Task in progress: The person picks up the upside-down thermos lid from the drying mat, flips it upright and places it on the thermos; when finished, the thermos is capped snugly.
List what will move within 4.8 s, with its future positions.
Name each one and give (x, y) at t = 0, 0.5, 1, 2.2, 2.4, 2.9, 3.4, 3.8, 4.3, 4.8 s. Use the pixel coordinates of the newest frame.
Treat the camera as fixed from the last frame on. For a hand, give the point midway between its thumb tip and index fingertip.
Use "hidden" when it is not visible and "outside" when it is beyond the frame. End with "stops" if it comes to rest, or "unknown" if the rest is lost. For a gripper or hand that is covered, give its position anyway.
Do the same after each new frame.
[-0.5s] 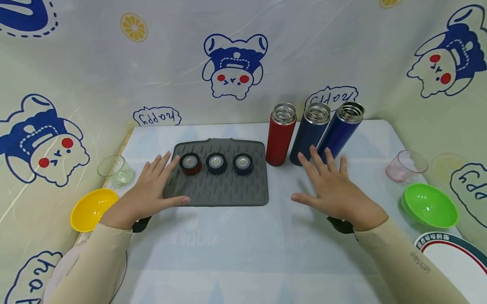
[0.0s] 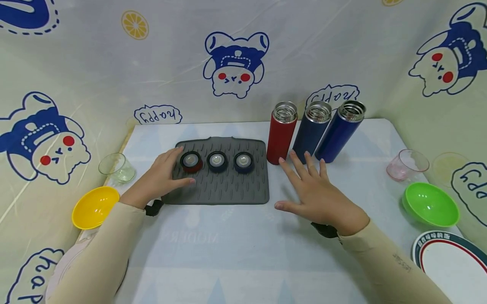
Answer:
red thermos lid with steel top: (192, 162) (191, 161) (191, 161) (203, 163) (208, 164) (224, 172) (239, 181) (252, 185) (256, 187) (258, 185)
left hand: (185, 164) (190, 160) (190, 161) (203, 163) (208, 165) (224, 173) (240, 183) (252, 187) stops
right hand: (278, 184) (261, 187) (254, 189) stops

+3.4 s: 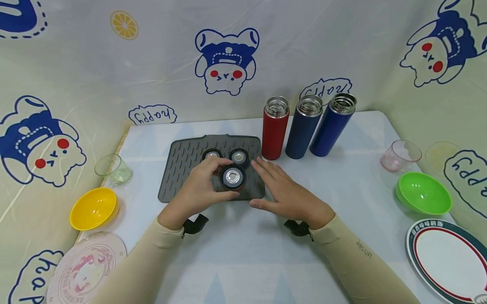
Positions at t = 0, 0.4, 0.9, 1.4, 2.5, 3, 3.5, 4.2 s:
red thermos lid with steel top: (233, 177) (246, 181) (249, 182) (251, 181) (252, 177) (249, 186) (247, 183) (244, 170)
left hand: (233, 180) (246, 183) (247, 184) (248, 182) (245, 176) (242, 182) (244, 181) (241, 167)

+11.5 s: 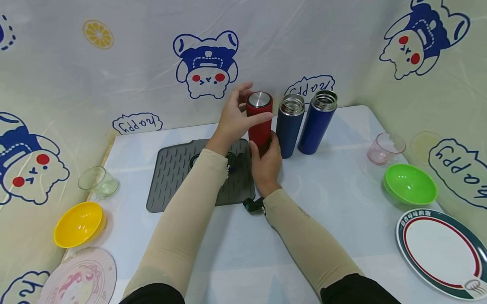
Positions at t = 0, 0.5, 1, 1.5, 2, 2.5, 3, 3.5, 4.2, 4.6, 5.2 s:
navy thermos lid with black top: (195, 161) (195, 161) (195, 161) (195, 161) (195, 161) (195, 161) (195, 161) (198, 164) (199, 164) (205, 164) (214, 171)
left hand: (259, 98) (257, 97) (258, 100) (241, 107) (213, 123) (194, 158) (195, 163) (197, 163) (199, 163) (206, 165) (214, 170)

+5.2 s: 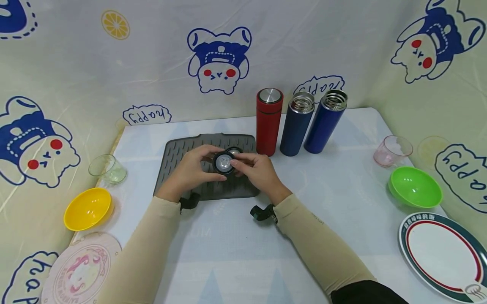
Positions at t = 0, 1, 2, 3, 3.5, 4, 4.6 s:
navy thermos lid with black top: (224, 163) (231, 162) (233, 161) (286, 111) (302, 89) (305, 94) (306, 96)
left hand: (222, 164) (226, 160) (231, 162) (282, 109) (301, 87) (308, 93) (305, 98)
right hand: (230, 159) (237, 162) (241, 162) (300, 130) (300, 129) (297, 128) (296, 128)

